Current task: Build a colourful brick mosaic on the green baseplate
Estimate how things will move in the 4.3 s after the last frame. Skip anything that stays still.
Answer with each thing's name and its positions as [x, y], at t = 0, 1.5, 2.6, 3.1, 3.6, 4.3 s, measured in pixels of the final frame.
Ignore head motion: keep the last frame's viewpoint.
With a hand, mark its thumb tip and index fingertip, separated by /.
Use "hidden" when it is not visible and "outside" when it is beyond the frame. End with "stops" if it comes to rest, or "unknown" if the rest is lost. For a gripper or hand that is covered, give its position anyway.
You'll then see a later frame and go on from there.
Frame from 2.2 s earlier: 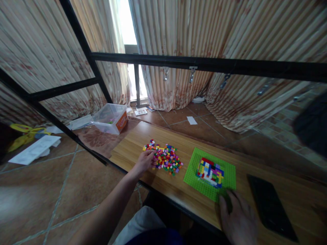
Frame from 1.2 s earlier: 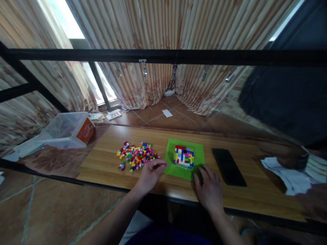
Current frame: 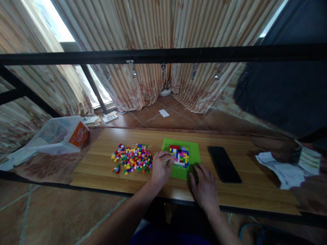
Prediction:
left hand: [174, 159]/[177, 160] [177, 172]/[178, 161] [139, 174]/[133, 160] [113, 160]/[110, 154] [112, 160]/[116, 156] [123, 171]/[125, 159]

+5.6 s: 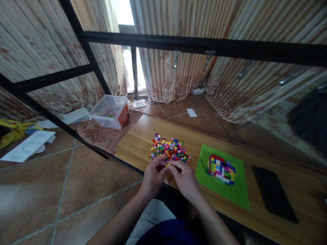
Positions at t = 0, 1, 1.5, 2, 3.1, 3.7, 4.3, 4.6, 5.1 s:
white brick: [168, 163] hidden hidden hidden [187, 177] hidden hidden hidden hidden
light purple brick: hidden hidden hidden hidden [190, 179] [219, 205] [245, 189] [237, 180] [234, 179]
left hand: [170, 168]/[168, 159] [156, 163]/[157, 155] [147, 160]/[149, 151] [152, 160]/[155, 148] [191, 181]/[187, 182] [221, 201]/[212, 208] [208, 196]/[197, 201] [206, 190]/[197, 196] [205, 189]/[198, 194]
right hand: [170, 165]/[166, 164] [174, 154]/[171, 150] [153, 159]/[152, 155] [162, 156]/[159, 155] [189, 181]/[185, 176] [218, 207]/[213, 203] [248, 190]/[242, 188] [238, 181]/[236, 181] [235, 179]/[233, 179]

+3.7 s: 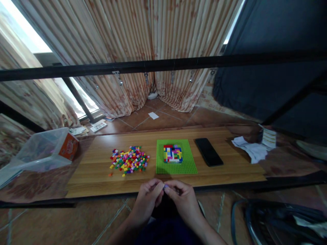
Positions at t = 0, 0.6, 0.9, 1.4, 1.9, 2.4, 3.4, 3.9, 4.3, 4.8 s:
light purple brick: [166, 186] [187, 162] [183, 158] [181, 159] [185, 153] [181, 152] [182, 155] hidden hidden hidden
left hand: [165, 182]/[164, 192] [161, 184]/[158, 194] [160, 180]/[157, 189] [159, 179]/[158, 187] [159, 179]/[157, 186] [159, 179]/[158, 185] [162, 185]/[161, 191] [163, 180]/[163, 187] [157, 178]/[159, 182] [157, 179]/[160, 185]
right hand: [164, 188]/[163, 187] [187, 162]/[187, 162] [183, 158]/[184, 159] [180, 159]/[182, 159] [186, 154]/[185, 155] [181, 152]/[182, 153] [183, 157]/[182, 155] [182, 157]/[181, 154] [174, 170]/[170, 167] [161, 184]/[157, 182]

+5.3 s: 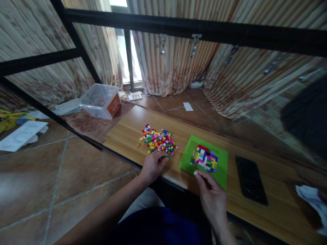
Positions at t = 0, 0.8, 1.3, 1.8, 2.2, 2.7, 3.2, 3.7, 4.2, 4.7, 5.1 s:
white brick: [195, 173] [206, 162] [206, 162] [209, 160] hidden hidden hidden hidden hidden hidden hidden
small pink brick: hidden hidden hidden hidden hidden hidden hidden [170, 145] [196, 172] [213, 165] [208, 163]
left hand: [167, 159]/[169, 158] [162, 155]/[164, 149] [162, 155]/[164, 150] [162, 155]/[164, 150] [161, 155]/[164, 150] [161, 156]/[164, 155] [161, 158]/[163, 159] [161, 158]/[163, 158] [161, 156]/[164, 157] stops
right hand: [197, 176]/[195, 173] [209, 163]/[206, 164] [207, 163]/[207, 163] [211, 160]/[219, 157] [209, 160]/[216, 157] [201, 154]/[200, 150] [164, 144]/[162, 143] [171, 145]/[171, 146] [198, 171]/[197, 169] [214, 167]/[212, 166] [210, 164]/[209, 164]

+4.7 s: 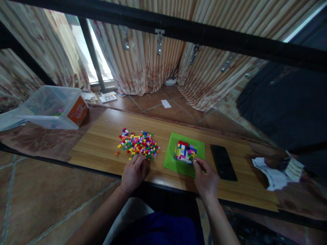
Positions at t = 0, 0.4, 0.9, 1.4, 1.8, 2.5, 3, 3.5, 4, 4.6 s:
light purple brick: hidden hidden hidden hidden hidden hidden hidden hidden [165, 163] [193, 162]
left hand: [145, 162]/[147, 160] [145, 162]/[147, 160] [145, 161]/[147, 160] [145, 161]/[148, 160] [145, 161]/[148, 160] [146, 162]/[148, 160] [143, 167]/[147, 171] [144, 170]/[147, 172] [145, 168]/[146, 172] [145, 166]/[147, 170]
right hand: [195, 162]/[193, 160] [191, 159]/[191, 159] [191, 159]/[190, 159] [191, 159]/[192, 156] [196, 156]/[196, 153] [192, 156]/[194, 151] [175, 164]/[173, 159] [155, 157]/[154, 155] [164, 164]/[164, 162] [196, 164]/[193, 163]

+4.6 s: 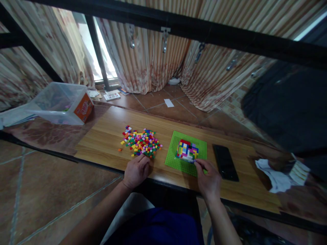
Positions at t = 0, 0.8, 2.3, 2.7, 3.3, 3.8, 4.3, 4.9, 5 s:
green brick: hidden hidden hidden hidden hidden hidden hidden [168, 166] [179, 168]
right hand: [197, 163]/[195, 161] [196, 161]/[194, 160] [153, 150]/[153, 147] [156, 149]/[155, 147] [152, 147]/[150, 146] [134, 141]/[132, 141] [134, 140]/[132, 142] [170, 169]/[167, 165] [181, 170]/[179, 167]

